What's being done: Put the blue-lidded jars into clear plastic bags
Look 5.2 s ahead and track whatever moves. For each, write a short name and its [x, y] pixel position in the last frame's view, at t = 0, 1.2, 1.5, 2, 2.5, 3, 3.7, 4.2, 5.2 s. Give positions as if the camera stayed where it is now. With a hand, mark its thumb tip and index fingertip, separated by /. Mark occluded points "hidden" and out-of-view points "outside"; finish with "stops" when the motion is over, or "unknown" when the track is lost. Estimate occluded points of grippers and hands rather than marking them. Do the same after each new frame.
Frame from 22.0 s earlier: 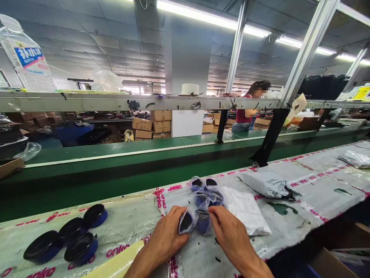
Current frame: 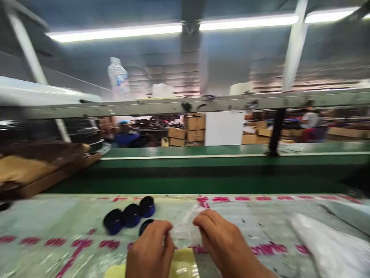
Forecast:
dark jar with blue lid: [146, 227] [146, 227] [141, 247] [142, 246] [143, 242] [139, 243] [141, 239] [142, 243] [156, 228]
small clear plastic bag: [185, 225] [144, 223] [146, 228] [147, 232] [147, 233] [143, 235] [145, 233] [146, 234] [158, 226]
right hand: [204, 228]/[191, 227] [163, 232]/[159, 235] [166, 238]/[157, 245] [166, 246]/[157, 251] [163, 242]/[159, 247] [158, 240]/[153, 231] [154, 249]/[156, 219] [157, 249]/[151, 237] [171, 209]/[167, 210]

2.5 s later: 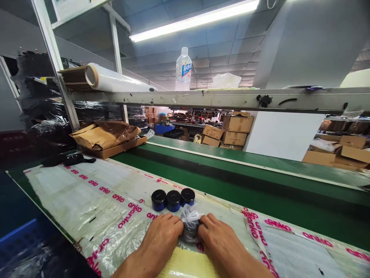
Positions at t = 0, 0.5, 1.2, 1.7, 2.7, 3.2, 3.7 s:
dark jar with blue lid: [190, 228] [190, 228] [190, 224] [189, 228] [207, 222] [231, 216] [244, 215]
small clear plastic bag: [190, 220] [190, 221] [190, 219] [190, 221] [206, 220] [229, 213] [241, 210]
left hand: [171, 229]/[179, 238] [176, 234]/[180, 218] [183, 239]/[179, 212] [180, 243]/[183, 211] [188, 209]/[195, 208] [221, 210]/[220, 211] [233, 206]/[228, 211]
right hand: [205, 236]/[202, 239] [206, 234]/[199, 222] [200, 240]/[200, 211] [201, 241]/[195, 226] [221, 208]/[213, 207] [242, 203]/[234, 201] outside

